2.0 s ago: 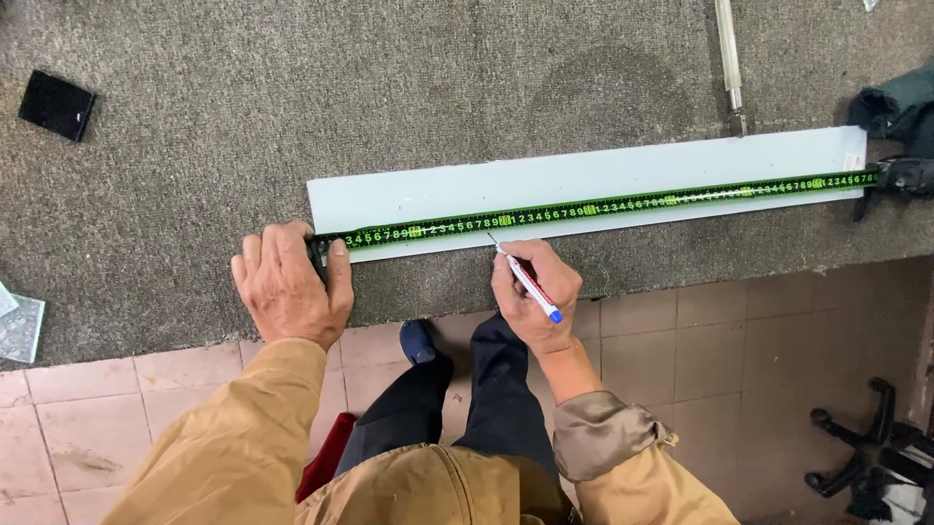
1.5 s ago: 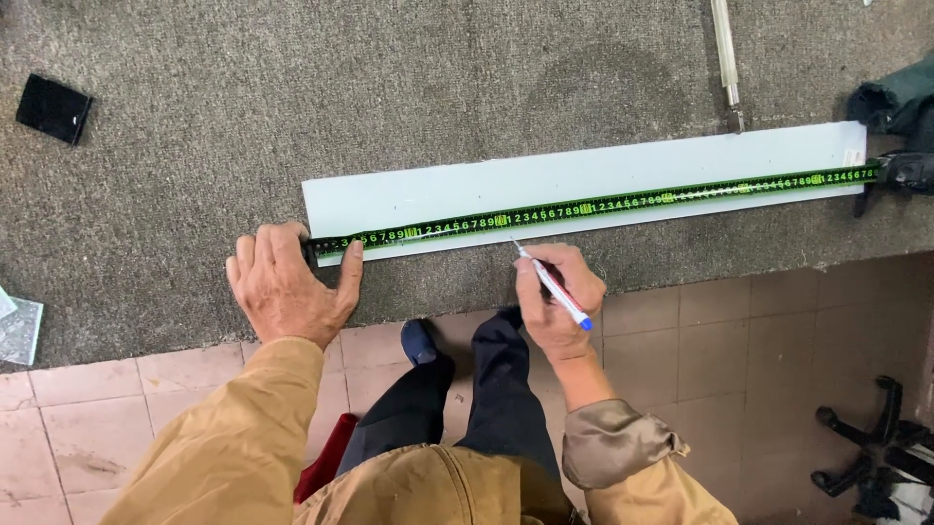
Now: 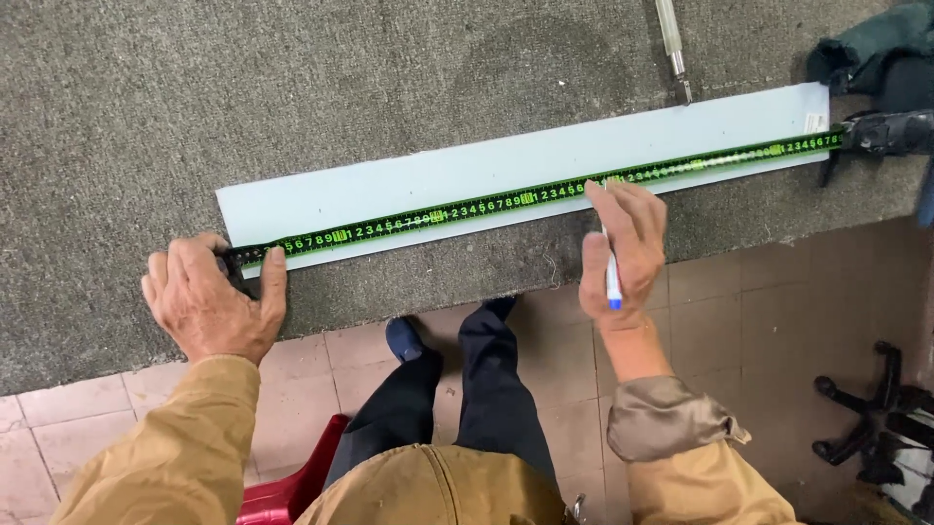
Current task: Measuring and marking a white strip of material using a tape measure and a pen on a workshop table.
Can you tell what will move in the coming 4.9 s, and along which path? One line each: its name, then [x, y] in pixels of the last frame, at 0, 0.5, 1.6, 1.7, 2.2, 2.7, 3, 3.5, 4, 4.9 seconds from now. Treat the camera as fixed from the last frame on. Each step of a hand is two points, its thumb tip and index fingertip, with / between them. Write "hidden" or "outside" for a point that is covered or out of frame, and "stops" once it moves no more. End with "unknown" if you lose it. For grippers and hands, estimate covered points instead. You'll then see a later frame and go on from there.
green and black tape measure: [555, 193] [555, 192] [558, 191] [558, 190] [574, 192] [594, 182] stops
white marker pen with blue end: [609, 255] [562, 253] [634, 250] [648, 251] [665, 251] [642, 234] [639, 233] [639, 233] [721, 221] [712, 220]
left hand: [275, 247]/[223, 252] [275, 247]/[223, 252] [272, 247]/[223, 253] [267, 247]/[222, 254] [512, 207]/[487, 189] [568, 190]/[540, 185] stops
right hand: [596, 233]/[588, 190] [527, 233]/[530, 229] [597, 226]/[598, 220] [610, 228]/[611, 222] [629, 230]/[630, 224] [614, 213]/[613, 211] [609, 212]/[610, 209] [609, 208]/[610, 207] [686, 200]/[686, 197] [682, 195]/[683, 191]

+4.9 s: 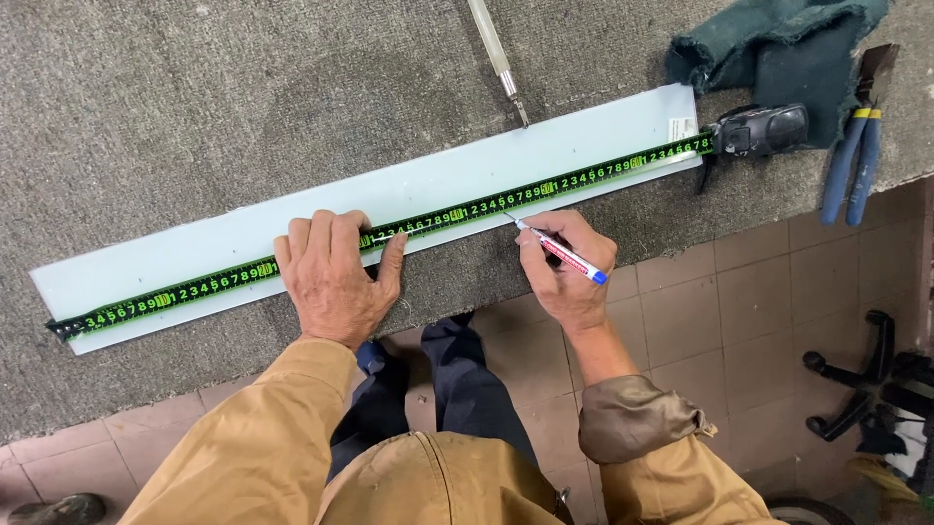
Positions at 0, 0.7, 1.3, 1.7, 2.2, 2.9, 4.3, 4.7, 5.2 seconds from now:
white marker pen with blue end: [559, 251] [636, 240] [652, 230] [649, 229] [640, 230] [643, 226] stops
right hand: [527, 226]/[527, 223] [601, 221]/[598, 215] [617, 211]/[618, 206] [614, 213]/[611, 207] [606, 215]/[602, 209] stops

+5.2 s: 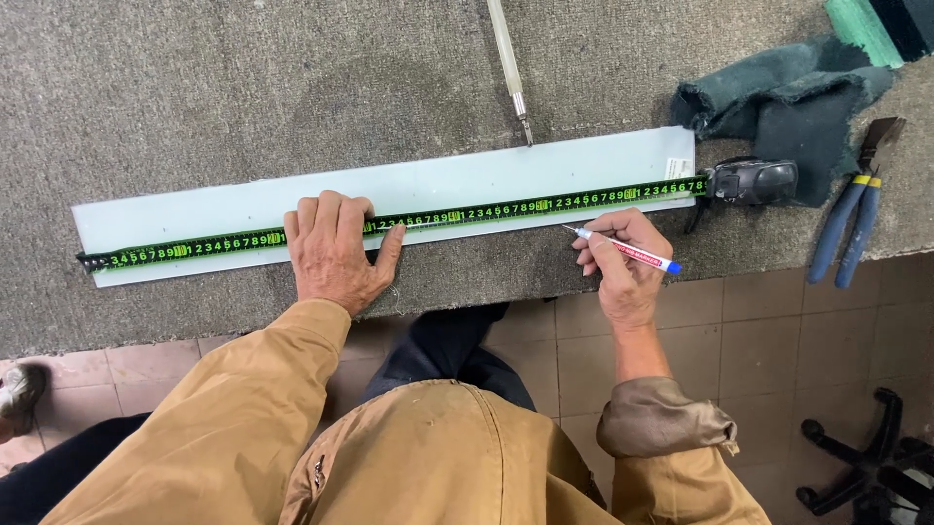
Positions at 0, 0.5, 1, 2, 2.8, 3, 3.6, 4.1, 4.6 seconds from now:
white marker pen with blue end: [626, 249] [625, 249] [625, 249] [624, 247] [626, 256] [626, 254] [642, 256] [703, 249] [700, 247]
right hand: [592, 234]/[588, 232] [592, 233]/[588, 231] [591, 233]/[587, 231] [593, 233]/[588, 231] [604, 231]/[599, 227] [602, 228]/[599, 225] [620, 231]/[614, 229] [683, 223]/[677, 218] [679, 225]/[673, 220]

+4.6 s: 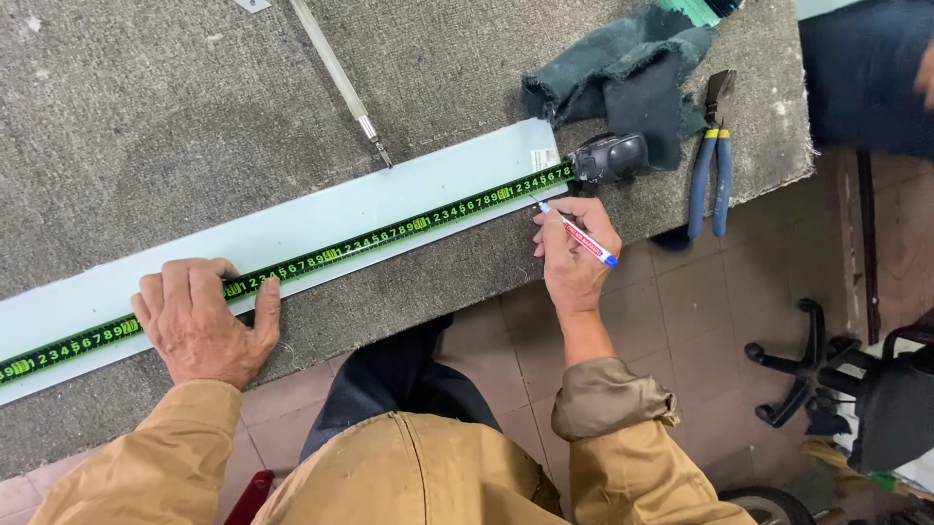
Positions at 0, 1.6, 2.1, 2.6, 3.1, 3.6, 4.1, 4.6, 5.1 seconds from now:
green and black tape measure: [299, 265] outside [223, 380] [396, 307] [346, 195] [295, 137] stops
white marker pen with blue end: [576, 233] hidden hidden hidden [250, 133] [138, 335] outside [29, 410] [30, 368]

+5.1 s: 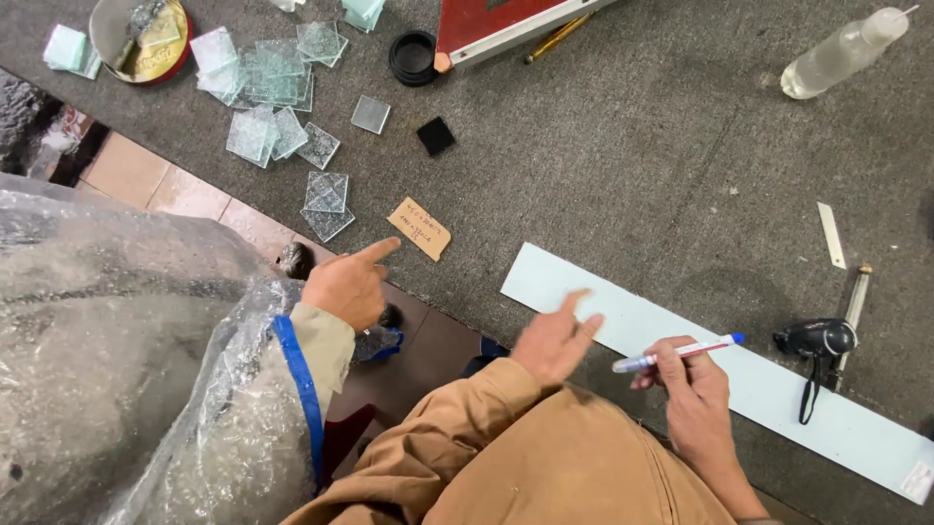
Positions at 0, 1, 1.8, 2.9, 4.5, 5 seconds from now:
white marker pen with blue end: [679, 353] [663, 371] [633, 368] [606, 370] [742, 376] [735, 366]
small cardboard note with handwriting: [419, 229] [431, 226] [461, 221] [398, 291] stops
left hand: [600, 314]/[589, 290] [452, 249]/[396, 221] [463, 242]/[431, 228] [607, 335]/[611, 347] [653, 329]/[637, 327] [649, 322]/[636, 321]
right hand: [662, 346]/[646, 356] [648, 379]/[643, 399] [637, 379]/[614, 377] [621, 377]/[602, 394] [763, 375]/[747, 387] [747, 366]/[733, 381]

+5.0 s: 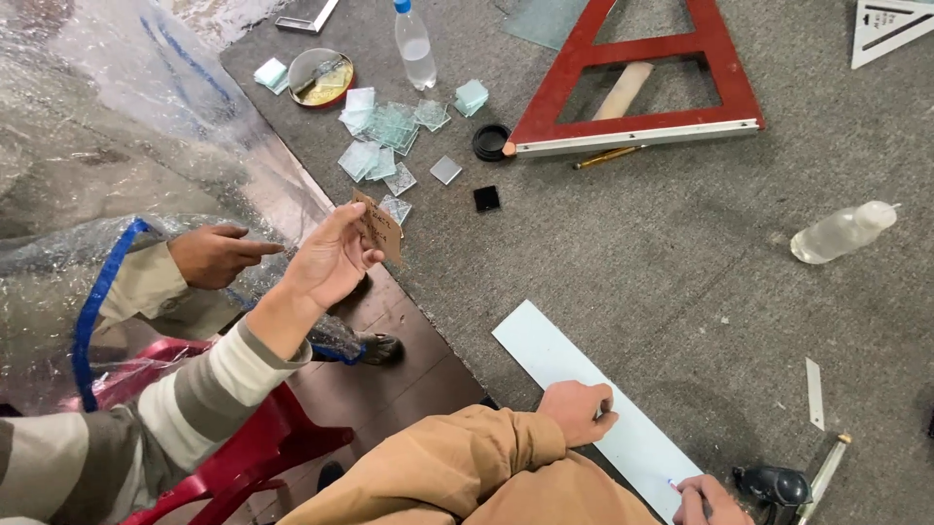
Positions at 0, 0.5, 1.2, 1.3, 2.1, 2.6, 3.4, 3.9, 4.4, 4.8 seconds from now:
white marker pen with blue end: [679, 489] [673, 466] [698, 452] [702, 458] [773, 494] [721, 496] [716, 499] [712, 498] [640, 442] [550, 327]
small cardboard note with handwriting: [379, 227] [379, 227] [379, 227] [379, 227] [379, 227] [379, 227] [379, 227] [477, 260] [467, 233] [443, 177]
left hand: [611, 415]/[601, 412] [616, 418]/[601, 414] [687, 470]/[675, 464] [680, 469]/[674, 465] [641, 446]/[638, 469] [602, 415]/[598, 417] [462, 326]/[470, 302] [457, 295]/[463, 256] [473, 287]/[460, 269] [485, 282]/[472, 251]
right hand: [690, 493]/[674, 504] [688, 475]/[664, 474] [679, 466]/[684, 444] [677, 465]/[691, 450] [732, 458]/[733, 480] [703, 475]/[704, 467] [693, 483]/[710, 472] [695, 482]/[709, 474] [628, 423]/[645, 406] [528, 311]/[530, 306]

